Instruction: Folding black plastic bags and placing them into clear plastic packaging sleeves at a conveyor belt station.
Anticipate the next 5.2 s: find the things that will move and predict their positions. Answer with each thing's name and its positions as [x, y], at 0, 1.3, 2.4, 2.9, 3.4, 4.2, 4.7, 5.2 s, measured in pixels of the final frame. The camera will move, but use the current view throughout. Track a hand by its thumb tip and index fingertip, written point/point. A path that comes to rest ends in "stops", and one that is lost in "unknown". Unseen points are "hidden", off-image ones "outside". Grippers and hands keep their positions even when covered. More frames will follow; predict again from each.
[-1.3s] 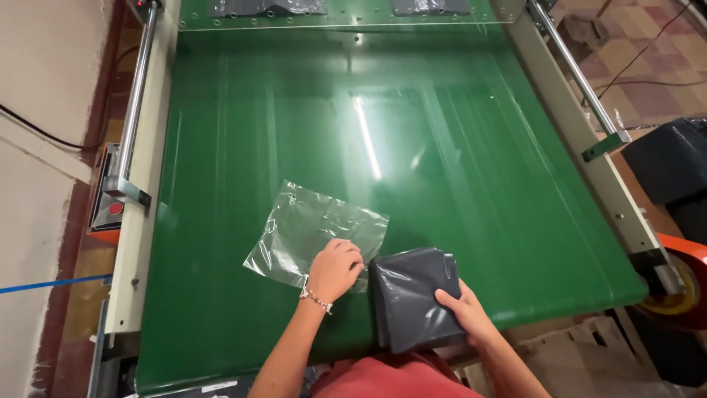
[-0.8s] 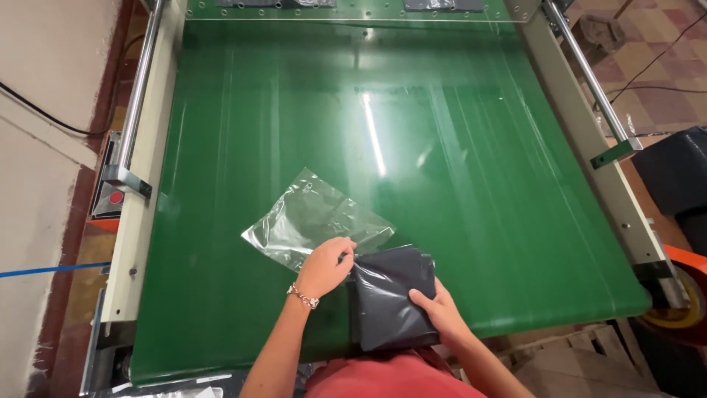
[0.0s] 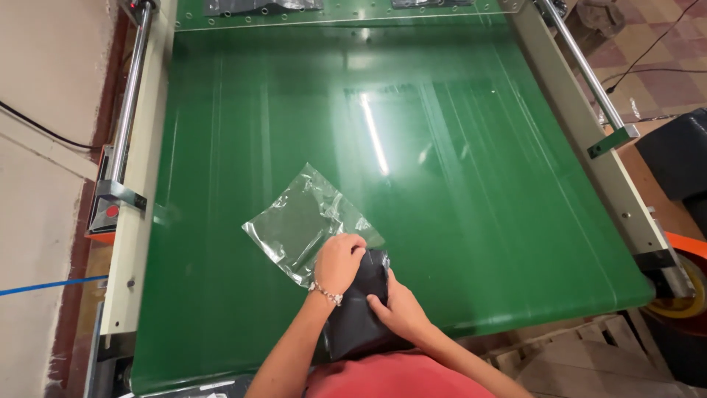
clear plastic sleeve: [307, 227] [348, 237] [343, 275] [347, 270] [322, 276] [325, 268] stops
folded black plastic bags: [360, 307] [365, 292] [329, 267] [336, 263] [312, 275] [317, 268] stops
small white paper label: hidden outside outside outside outside [418, 325] [348, 299] [288, 278]
left hand: [359, 248]/[362, 246] [318, 293]/[315, 293] [241, 395]/[239, 393] outside outside [367, 307]/[360, 317] [374, 313]/[365, 327] [363, 322]/[361, 321]
right hand: [370, 297]/[376, 267] [400, 259]/[402, 253] [397, 259]/[394, 248] [411, 252]/[412, 242] [325, 353]/[310, 342] [423, 326]/[415, 317] [365, 314]/[350, 289] [342, 316]/[338, 305]

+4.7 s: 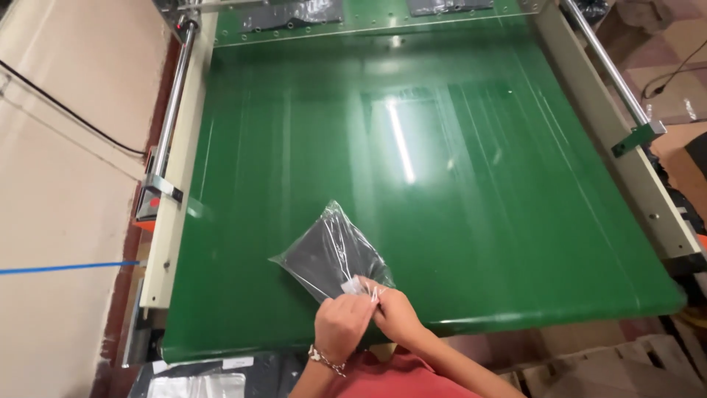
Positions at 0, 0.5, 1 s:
clear plastic sleeve: [334, 256] [335, 259] [340, 269]
folded black plastic bags: [329, 259] [330, 258] [339, 271]
small white paper label: [355, 287] [298, 262] [309, 263]
left hand: [374, 297]/[365, 310] [364, 306]/[363, 306] [391, 267]/[395, 236]
right hand: [369, 302]/[357, 278] [349, 303]/[345, 293] [360, 303]/[376, 272]

